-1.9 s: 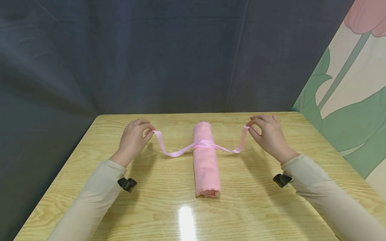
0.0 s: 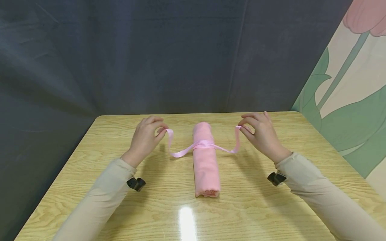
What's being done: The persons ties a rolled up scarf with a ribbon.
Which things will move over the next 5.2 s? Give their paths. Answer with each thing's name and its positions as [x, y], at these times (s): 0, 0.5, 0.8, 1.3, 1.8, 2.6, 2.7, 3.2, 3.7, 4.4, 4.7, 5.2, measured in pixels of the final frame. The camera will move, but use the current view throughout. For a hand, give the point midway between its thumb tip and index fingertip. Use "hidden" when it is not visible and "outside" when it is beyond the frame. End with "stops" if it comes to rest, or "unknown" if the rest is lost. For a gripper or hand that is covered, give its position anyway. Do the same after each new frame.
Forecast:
left hand: [171, 130] [174, 129] [177, 129] [179, 129] [183, 128] [187, 127] [188, 127] [192, 127] [194, 127] [195, 127] stops
right hand: [245, 127] [243, 127] [241, 127] [239, 127] [237, 127] [233, 127] [233, 127] [230, 126] [228, 126] [226, 127] unknown

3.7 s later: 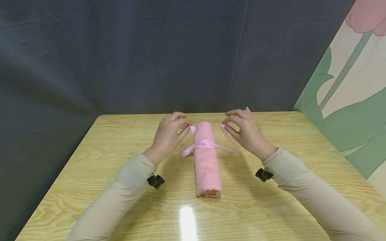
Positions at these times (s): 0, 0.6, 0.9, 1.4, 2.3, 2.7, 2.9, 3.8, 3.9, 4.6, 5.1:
left hand: [195, 127] [196, 126] [197, 126] [198, 127] [201, 127] [203, 126] [204, 126] [206, 126] stops

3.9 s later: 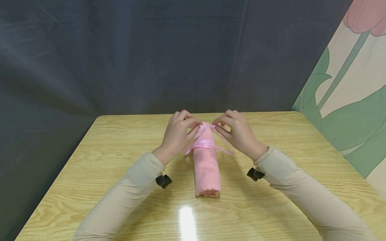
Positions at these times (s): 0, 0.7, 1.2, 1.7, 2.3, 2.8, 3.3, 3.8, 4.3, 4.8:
left hand: [205, 126] [205, 126] [206, 124] [209, 122] [209, 119] [212, 119] [210, 120] [211, 125] stops
right hand: [219, 127] [217, 126] [216, 126] [214, 125] stops

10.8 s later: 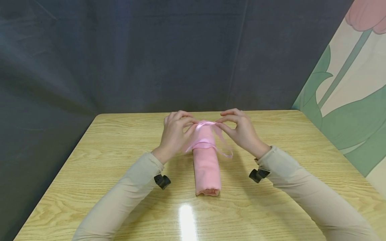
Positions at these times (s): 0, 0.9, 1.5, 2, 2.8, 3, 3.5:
left hand: [202, 124] [199, 124] [196, 124] [194, 124] [186, 124] [185, 124] unknown
right hand: [222, 124] [225, 124] [228, 124] [232, 123] [237, 122] [238, 122] unknown

